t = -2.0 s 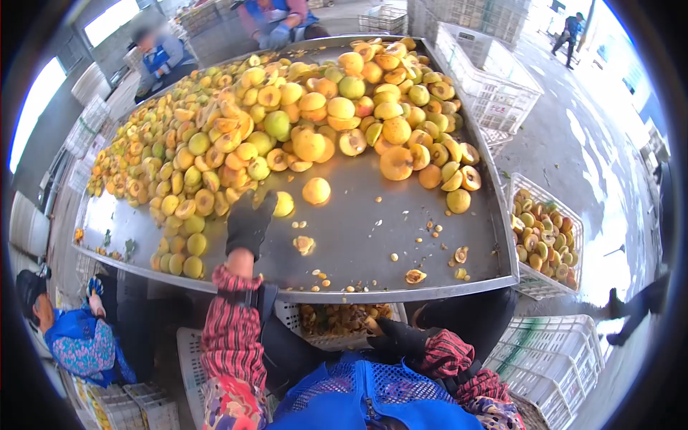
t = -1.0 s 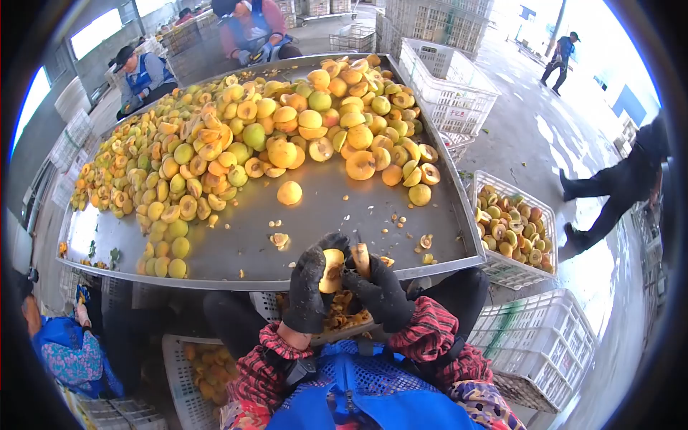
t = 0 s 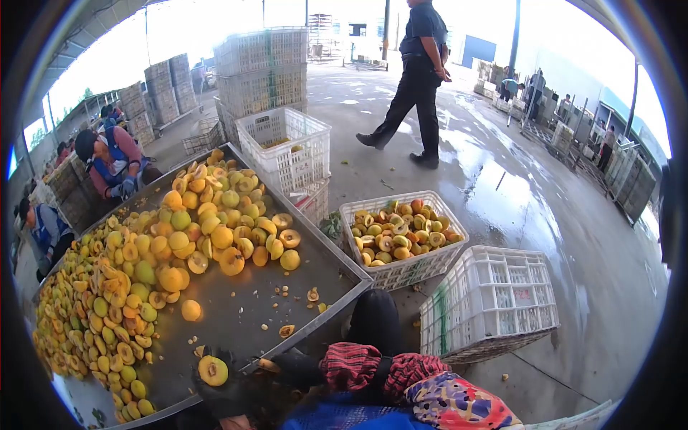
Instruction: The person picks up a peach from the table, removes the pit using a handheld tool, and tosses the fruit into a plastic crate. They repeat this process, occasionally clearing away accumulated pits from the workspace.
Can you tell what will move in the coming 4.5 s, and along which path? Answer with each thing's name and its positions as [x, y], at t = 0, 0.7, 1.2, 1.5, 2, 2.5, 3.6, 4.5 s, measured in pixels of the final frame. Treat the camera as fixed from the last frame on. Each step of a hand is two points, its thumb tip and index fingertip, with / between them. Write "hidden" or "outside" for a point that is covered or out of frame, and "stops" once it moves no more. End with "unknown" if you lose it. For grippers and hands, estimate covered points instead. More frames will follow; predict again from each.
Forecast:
wooden-handled pitting tool: [268, 365] [254, 374] [253, 375] [255, 379] [254, 386] [254, 387] [251, 390] [284, 393]
small yellow peach half: [213, 371] [235, 374] [237, 373] [237, 375] [239, 377] [245, 377] [240, 374] hidden
left hand: [220, 366]/[214, 357] [213, 366]/[227, 348] [217, 369]/[229, 351] [222, 369]/[230, 356] [238, 377]/[233, 365] [245, 377]/[241, 367] [234, 376]/[230, 366] outside
right hand: [261, 371]/[260, 367] [266, 391]/[255, 376] [261, 392]/[253, 380] [264, 393]/[255, 381] [264, 402]/[260, 394] [263, 403]/[263, 400] [255, 403]/[256, 403] [292, 398]/[288, 390]

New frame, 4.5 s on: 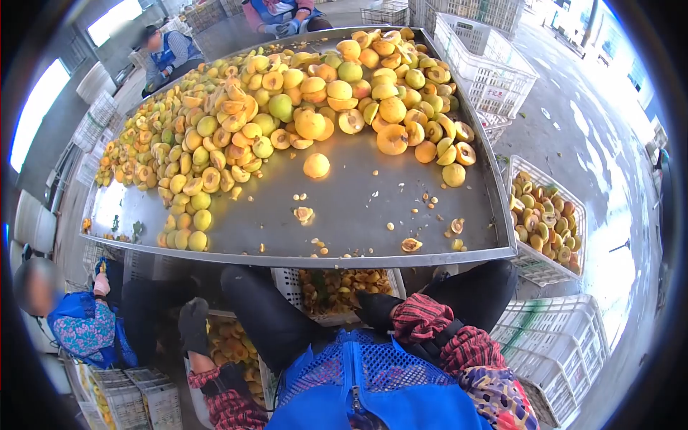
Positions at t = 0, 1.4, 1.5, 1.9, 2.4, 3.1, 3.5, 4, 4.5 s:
wooden-handled pitting tool: [356, 302] [373, 263] [378, 259] [369, 236] [360, 273] [345, 264] [341, 276] [339, 276] [330, 281]
orange-yellow peach half: [316, 166] [327, 226] [334, 236] [351, 256] [328, 252] [333, 260] [334, 260] [330, 261] [327, 265]
left hand: [198, 302]/[196, 298] [307, 202]/[343, 200] [316, 212]/[347, 207] [366, 263]/[369, 233] [307, 235]/[331, 220] [316, 246]/[336, 234] [324, 246]/[342, 245] [318, 245]/[341, 238] [322, 248]/[339, 245]
right hand: [360, 313]/[362, 301] [370, 288]/[365, 276] [370, 283]/[366, 269] [359, 257]/[359, 246] [353, 297]/[354, 289] [350, 295]/[348, 274] [339, 302]/[332, 280] [338, 305]/[334, 287] [330, 309]/[328, 297]

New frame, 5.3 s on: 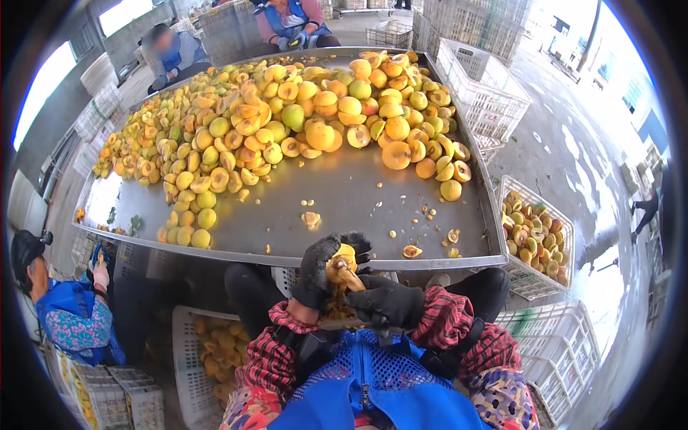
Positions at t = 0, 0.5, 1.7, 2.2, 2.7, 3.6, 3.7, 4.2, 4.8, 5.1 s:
wooden-handled pitting tool: [350, 278] [356, 280] [430, 275] [449, 258] [425, 226] [372, 266] [370, 266] [359, 264] [352, 268] [351, 272]
orange-yellow peach half: [341, 263] [329, 255] hidden hidden hidden hidden hidden hidden hidden hidden
large orange peach half: [396, 155] [396, 155] [398, 155] [408, 175] [375, 232] [348, 255] [348, 256] [346, 255] [342, 256] [340, 253]
left hand: [343, 250]/[357, 244] [325, 252]/[334, 245] [408, 150]/[392, 142] [405, 168]/[408, 167] [371, 221]/[376, 212] [328, 242]/[349, 224] [325, 240]/[346, 224] [327, 243]/[341, 229] stops
right hand: [347, 297]/[345, 300] [350, 306]/[346, 301] [429, 292]/[420, 289] [444, 273]/[437, 270] [408, 242]/[407, 234] [372, 289]/[375, 280] [370, 288]/[373, 278] [357, 285]/[356, 269] [352, 292]/[350, 275] [343, 287]/[343, 286]

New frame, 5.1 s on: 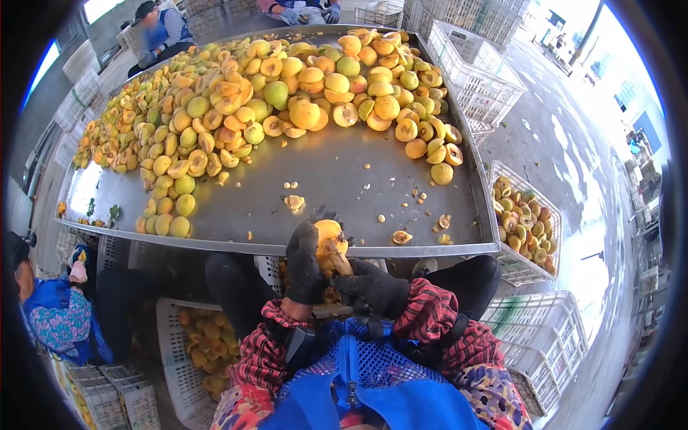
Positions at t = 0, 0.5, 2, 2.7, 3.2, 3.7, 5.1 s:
wooden-handled pitting tool: [340, 262] [340, 257] [369, 246] [374, 247] [364, 246] [357, 254] [342, 285]
large orange peach half: [328, 242] [330, 242] [317, 243] [345, 251] [344, 267] [346, 248] [333, 252]
left hand: [313, 232]/[325, 216] [313, 222]/[329, 214] [302, 227]/[326, 217] [329, 248]/[338, 224] [369, 266]/[369, 245] [346, 239]/[354, 226] [315, 236]/[327, 216]
right hand: [332, 279]/[331, 278] [337, 277]/[331, 280] [364, 266]/[356, 257] [357, 267]/[355, 251] [358, 265]/[358, 240] [352, 280]/[356, 246] [342, 305]/[345, 299]

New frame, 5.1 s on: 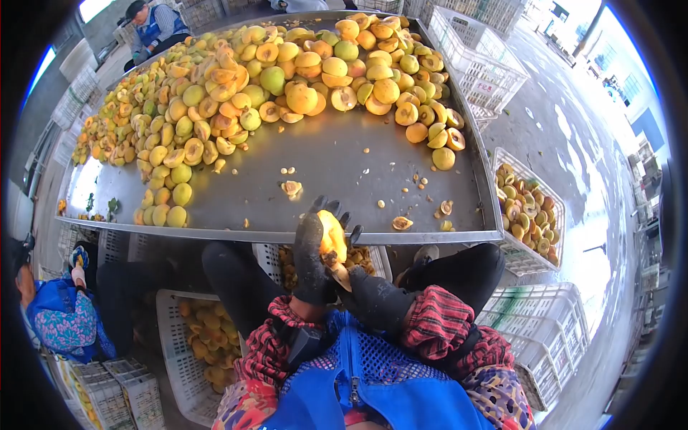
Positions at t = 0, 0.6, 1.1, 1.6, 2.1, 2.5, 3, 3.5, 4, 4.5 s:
wooden-handled pitting tool: [340, 273] [348, 278] [368, 276] [386, 273] [403, 245] [373, 203] [384, 209] [388, 211] [380, 217] [381, 224]
large orange peach half: [330, 239] [278, 226] hidden hidden hidden hidden hidden hidden hidden hidden
large orange peach half: [301, 99] [301, 99] [301, 99] [310, 93] [296, 143] [339, 203] [352, 212] [352, 219] [346, 224] [331, 219]
left hand: [311, 222]/[323, 201] [241, 213]/[268, 187] [159, 300]/[149, 295] [322, 81]/[285, 84] [286, 138]/[294, 122] [312, 178]/[340, 164] [348, 199]/[351, 178] [357, 233]/[352, 191] [365, 237]/[364, 201] [330, 204]/[343, 193]
right hand: [340, 294]/[343, 288] [352, 297]/[354, 286] [349, 291]/[353, 281] [383, 284]/[381, 279] [408, 261]/[398, 252] [361, 217]/[353, 212] [366, 225]/[361, 215] [369, 227]/[367, 217] [363, 234]/[362, 216] [371, 243]/[366, 228]

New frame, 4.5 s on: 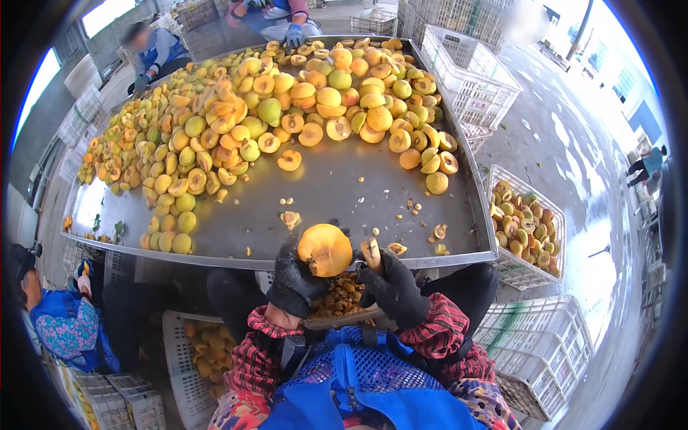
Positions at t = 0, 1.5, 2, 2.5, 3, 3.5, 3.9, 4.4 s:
wooden-handled pitting tool: [371, 254] [333, 262] [335, 265] [370, 241] [373, 239] [356, 265] [330, 267] [327, 268]
large orange peach half: [325, 249] [317, 251] [322, 253] [319, 259] [339, 251] [309, 258] [311, 266] [307, 271]
left hand: [322, 237]/[335, 226] [303, 240]/[321, 222] [298, 240]/[319, 225] [302, 234]/[329, 233] [336, 259]/[337, 231] [277, 244]/[311, 232] [286, 244]/[314, 227] [310, 260]/[309, 247]
right hand: [361, 272]/[357, 257] [333, 286]/[341, 257] [338, 291]/[336, 258] [355, 262]/[360, 255] [359, 254]/[355, 249] [349, 286]/[346, 273] [337, 292]/[340, 275] [341, 284]/[338, 277]

